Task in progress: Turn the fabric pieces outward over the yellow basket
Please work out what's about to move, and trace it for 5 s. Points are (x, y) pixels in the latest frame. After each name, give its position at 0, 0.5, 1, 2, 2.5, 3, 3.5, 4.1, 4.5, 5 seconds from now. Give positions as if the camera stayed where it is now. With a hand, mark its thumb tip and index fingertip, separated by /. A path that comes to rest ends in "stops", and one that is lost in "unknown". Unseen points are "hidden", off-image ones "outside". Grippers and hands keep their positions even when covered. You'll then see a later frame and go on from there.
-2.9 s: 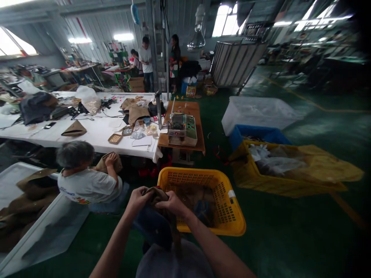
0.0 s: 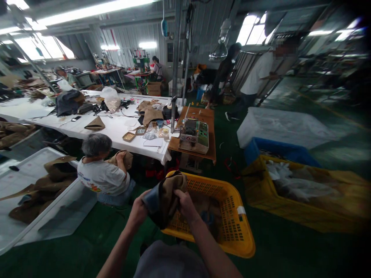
brown fabric piece with blue lining: (165, 201) (163, 207) (171, 205) (172, 201) (169, 202) (161, 207) (156, 213) (164, 209) (168, 217) (169, 219)
left hand: (150, 199)/(153, 191) (154, 199)/(150, 177) (157, 202)/(160, 198) (158, 201)/(161, 191) (164, 187)/(165, 193) (156, 182)/(166, 190) (146, 190)/(161, 196) (165, 205)/(164, 187) (160, 201)/(163, 197) (159, 196)/(159, 199)

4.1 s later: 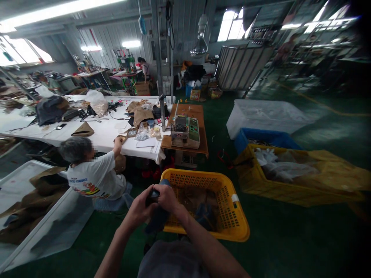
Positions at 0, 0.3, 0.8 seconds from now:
brown fabric piece with blue lining: (157, 208) (161, 216) (162, 217)
left hand: (157, 204)/(155, 187) (152, 201)/(155, 197) (151, 196)/(151, 199)
right hand: (153, 196)/(153, 194) (158, 206)/(157, 193) (169, 194)/(164, 193)

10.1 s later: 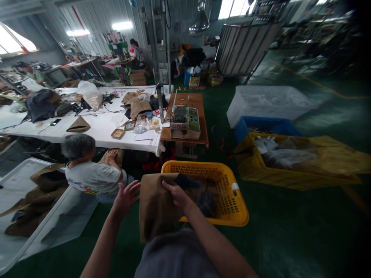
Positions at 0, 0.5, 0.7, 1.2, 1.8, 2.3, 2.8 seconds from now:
brown fabric piece with blue lining: (158, 205) (159, 196) (155, 197) (162, 197) (161, 195) (166, 194) (174, 200)
left hand: (123, 182)/(138, 182) (147, 194)/(148, 195) (136, 187)/(139, 190) (148, 187)/(151, 192) (145, 189)/(152, 194) (164, 200)/(152, 182) (170, 198)/(163, 183)

